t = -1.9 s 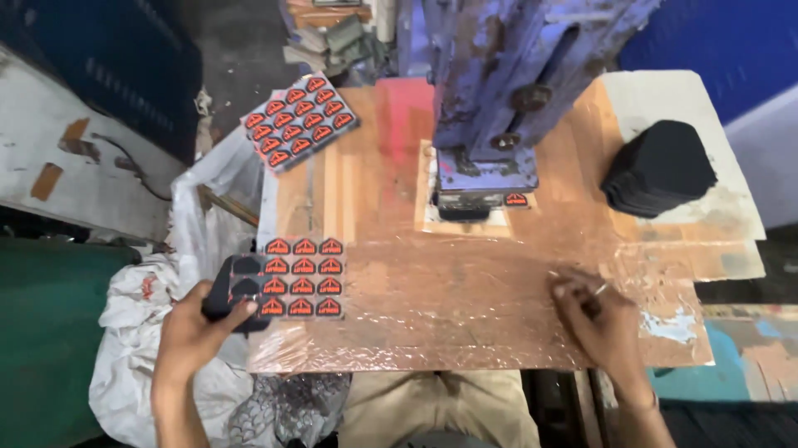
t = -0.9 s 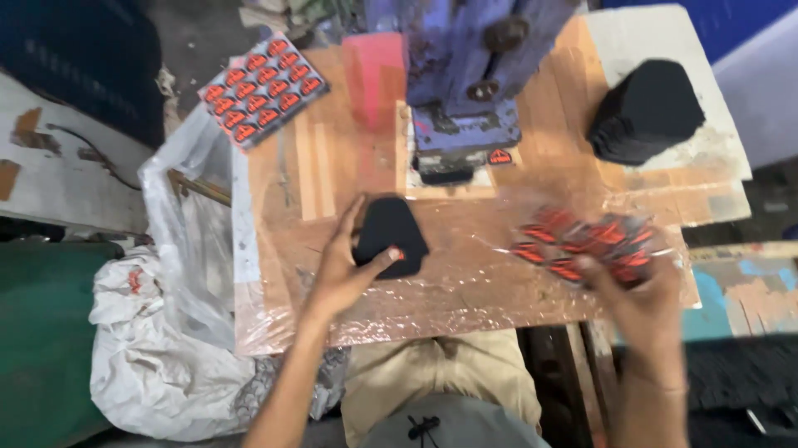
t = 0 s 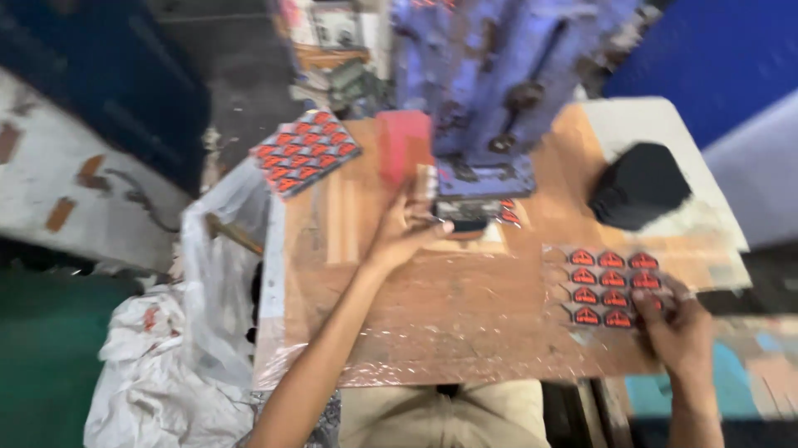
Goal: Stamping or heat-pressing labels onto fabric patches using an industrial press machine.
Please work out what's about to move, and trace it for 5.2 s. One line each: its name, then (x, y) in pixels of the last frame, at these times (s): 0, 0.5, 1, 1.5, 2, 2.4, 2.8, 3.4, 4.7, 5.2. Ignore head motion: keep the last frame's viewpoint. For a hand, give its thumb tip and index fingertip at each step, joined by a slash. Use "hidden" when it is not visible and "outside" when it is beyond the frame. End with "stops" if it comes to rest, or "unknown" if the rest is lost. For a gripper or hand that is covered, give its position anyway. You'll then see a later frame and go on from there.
clear sheet of orange and black labels: (601, 287) (609, 293) (609, 293) (609, 293) (609, 293) (620, 300) (468, 241) (472, 241) (471, 233) (471, 233)
clear sheet of orange and black labels: (505, 213) (429, 247) (306, 272) (304, 272) (304, 272) (304, 272) (304, 272) (304, 272) (432, 253) (532, 308)
black fabric patch: (464, 223) (401, 244) (286, 288) (284, 290) (284, 290) (284, 290) (284, 290) (284, 290) (406, 267) (411, 279)
black fabric patch: hidden (650, 178) (475, 274) (457, 224) (451, 220) stops
left hand: (445, 229)/(413, 181) (403, 277)/(392, 203) (281, 321)/(229, 254) (442, 262)/(436, 220) (442, 266)/(434, 226) (441, 269)/(434, 227) (432, 266)/(433, 228) (432, 263)/(438, 226) (417, 286)/(397, 252) (416, 308)/(386, 241)
right hand: (639, 295)/(653, 278) (644, 221)/(655, 191) (484, 357)/(490, 311) (470, 268)/(476, 224) (516, 275)/(533, 257) (672, 321)/(685, 304) (512, 241)/(512, 219) (519, 242)/(518, 221) (454, 302)/(447, 289) (547, 333)/(549, 318)

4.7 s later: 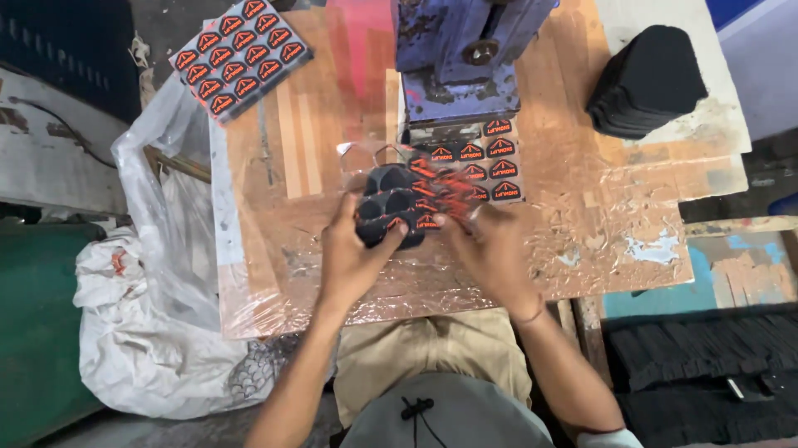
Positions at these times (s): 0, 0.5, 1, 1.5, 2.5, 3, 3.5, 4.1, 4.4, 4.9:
clear sheet of orange and black labels: (471, 162) (471, 162) (471, 162) (461, 173) (313, 240) (281, 245) stops
clear sheet of orange and black labels: (418, 193) (536, 255) (580, 211) (590, 216) (590, 216) (590, 216) (648, 239) (429, 191) (432, 185) (437, 188)
black fabric patch: (389, 209) (396, 221) (200, 239) hidden hidden hidden hidden hidden hidden hidden
black fabric patch: (433, 151) (433, 151) (433, 151) (435, 153) (251, 186) (257, 196) stops
black fabric patch: hidden hidden hidden hidden (459, 194) (443, 162) stops
left hand: (403, 229)/(378, 192) (403, 253)/(365, 179) (192, 254)/(160, 240) (441, 152)/(400, 83) (336, 204)/(288, 154) (426, 203)/(415, 159) (426, 205)/(416, 162) (422, 210)/(416, 161) (413, 206)/(415, 163) (415, 207)/(420, 169)
right hand: (444, 243)/(436, 229) (544, 270)/(547, 255) (624, 214)/(623, 207) (652, 216)/(683, 198) (463, 282)/(471, 226) (457, 198)/(460, 161) (666, 247)/(686, 244) (480, 190)/(481, 155) (478, 174)/(483, 143) (481, 178)/(485, 146)

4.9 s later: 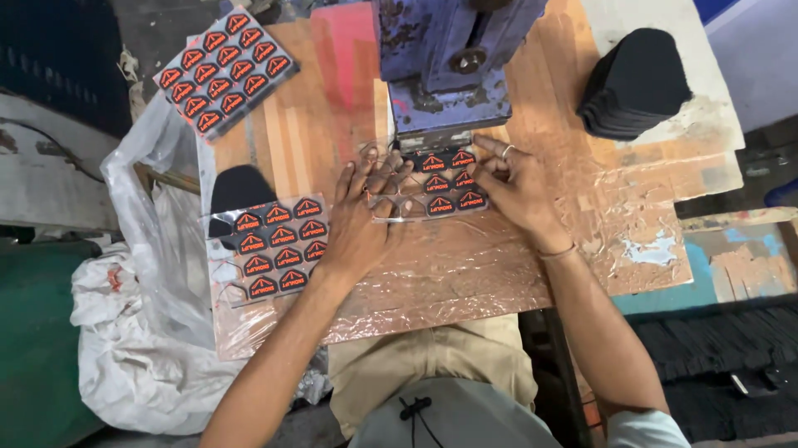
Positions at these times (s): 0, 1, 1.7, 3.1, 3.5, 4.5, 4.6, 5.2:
clear sheet of orange and black labels: (267, 249) (418, 293) (522, 249) (588, 225) (588, 225) (616, 237) (650, 243) (444, 156)
clear sheet of orange and black labels: (426, 183) (418, 185) (418, 185) (314, 254) (258, 266) stops
black fabric patch: (242, 199) (371, 245) (325, 242) hidden hidden hidden hidden hidden
black fabric patch: (436, 161) (436, 161) (436, 161) (285, 199) (275, 202) (247, 208) stops
black fabric patch: hidden hidden hidden (643, 60) (433, 193) (430, 154) stops
left hand: (405, 203)/(409, 165) (388, 263)/(382, 236) (329, 231)/(301, 184) (304, 233)/(282, 191) (316, 218)/(266, 163) (411, 203)/(400, 156) stops
right hand: (472, 171)/(474, 138) (441, 264)/(440, 239) (567, 210)/(563, 203) (671, 94)/(678, 88) (444, 278)/(456, 217) (626, 236)/(673, 212) (671, 253)/(675, 253) (491, 149)/(490, 123)

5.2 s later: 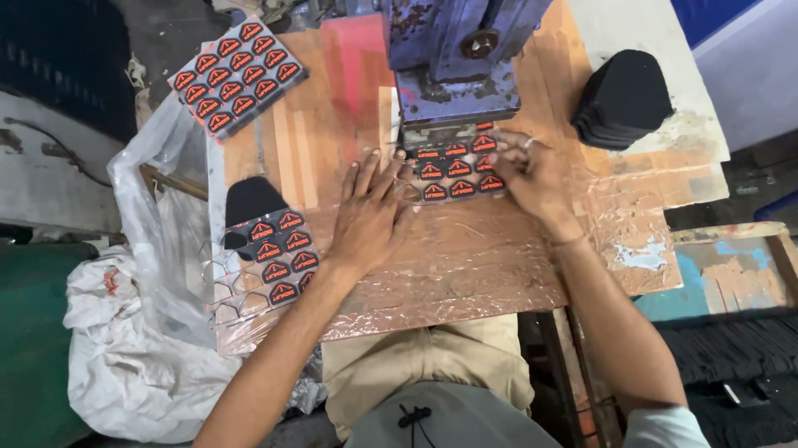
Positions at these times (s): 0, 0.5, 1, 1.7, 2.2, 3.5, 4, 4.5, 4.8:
clear sheet of orange and black labels: (446, 165) (453, 167) (453, 171) (453, 167) (453, 167) (457, 164) (295, 240) (261, 233) (261, 233)
clear sheet of orange and black labels: (264, 268) (264, 268) (264, 268) (311, 302) (391, 356) (586, 224) stops
black fabric patch: (256, 210) (256, 210) (256, 210) (276, 271) (405, 219) hidden hidden hidden hidden
black fabric patch: (436, 157) (436, 157) (436, 157) (436, 157) (436, 157) (433, 156) (265, 206) (234, 201) (234, 201)
left hand: (413, 209)/(407, 164) (414, 206)/(409, 165) (414, 211)/(411, 171) (308, 290)/(297, 265) (406, 207)/(401, 199) (443, 160)/(427, 114) (280, 238)/(264, 220) (416, 195)/(399, 139) (420, 204)/(408, 157)
right hand: (492, 159)/(491, 135) (497, 154)/(494, 138) (496, 155)/(492, 135) (476, 279)/(475, 241) (390, 410)/(384, 399) (653, 139)/(690, 102) (677, 137)/(681, 121) (446, 212)/(451, 158) (448, 199)/(451, 156)

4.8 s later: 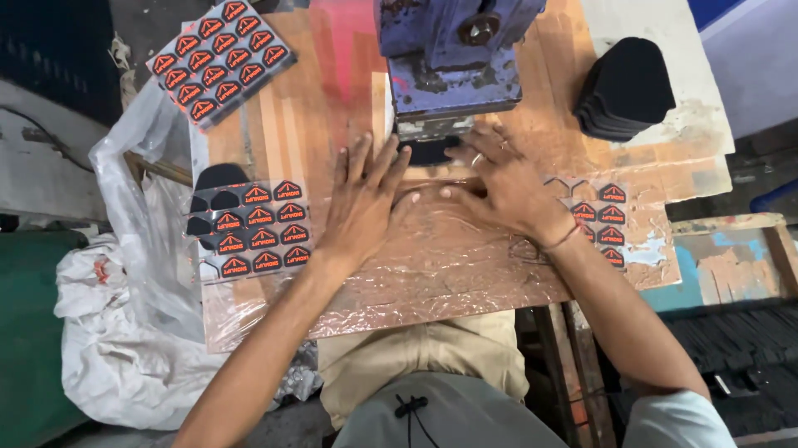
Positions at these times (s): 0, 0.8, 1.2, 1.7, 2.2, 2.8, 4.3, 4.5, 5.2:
clear sheet of orange and black labels: (249, 230) (249, 230) (249, 230) (249, 230) (249, 230) (244, 274) (526, 207) (556, 205) (598, 211)
clear sheet of orange and black labels: (589, 221) (572, 236) (420, 163) (421, 160) (422, 167) (417, 144) (417, 144) (436, 153) (342, 188)
black fabric patch: (221, 198) (221, 198) (221, 198) (221, 198) (221, 198) (185, 248) hidden hidden hidden
black fabric patch: (429, 151) (426, 147) (426, 147) (426, 147) (426, 147) (426, 147) (426, 147) (416, 141) (323, 156)
left hand: (417, 200)/(405, 151) (413, 205)/(402, 157) (411, 201)/(404, 153) (406, 196)/(406, 153) (409, 201)/(410, 158) (217, 270)/(189, 258) (224, 184)/(169, 151) (402, 137)/(358, 71) (337, 196)/(317, 147)
right hand: (446, 196)/(450, 151) (617, 231)/(613, 224) (475, 164)/(477, 130) (470, 161)/(477, 133) (471, 164)/(476, 132) (485, 257)/(491, 215) (577, 197)/(587, 184) (612, 192)/(622, 176) (642, 118)/(653, 91)

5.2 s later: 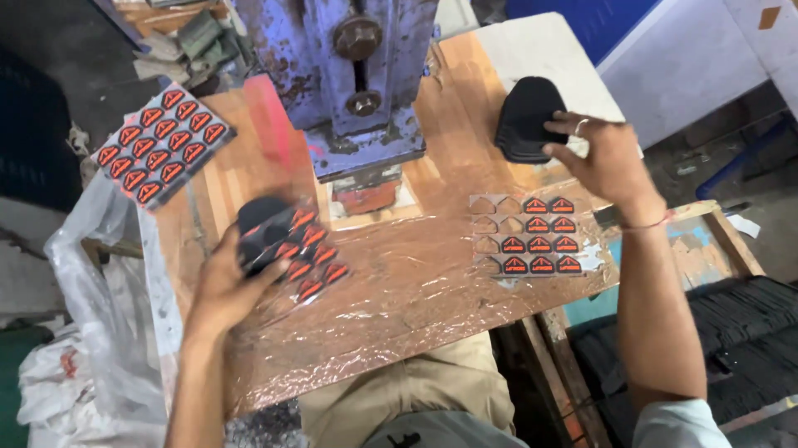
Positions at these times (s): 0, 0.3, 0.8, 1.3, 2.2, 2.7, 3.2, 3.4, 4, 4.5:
clear sheet of orange and black labels: (526, 236) (526, 236) (526, 236) (526, 236) (526, 236) (551, 252) (383, 190) stops
clear sheet of orange and black labels: (293, 255) (214, 323) stops
black fabric patch: (264, 231) (187, 289) stops
black fabric patch: (534, 115) (473, 178) (387, 269) (367, 199) stops
left hand: (287, 264)/(262, 221) (225, 314)/(149, 279) (370, 296)/(353, 252) (344, 192)/(333, 175) (362, 245)/(346, 206) (361, 248)/(344, 210) (357, 247)/(341, 207) (354, 246)/(339, 204) (357, 246)/(348, 210) (254, 275)/(191, 235)
right hand: (549, 147)/(551, 123) (506, 210)/(514, 218) (427, 271)/(424, 246) (389, 176)/(403, 162) (402, 233)/(400, 210) (583, 254)/(582, 231) (421, 176)/(418, 162) (419, 176)/(421, 169) (417, 180)/(427, 180) (458, 221)/(456, 191)

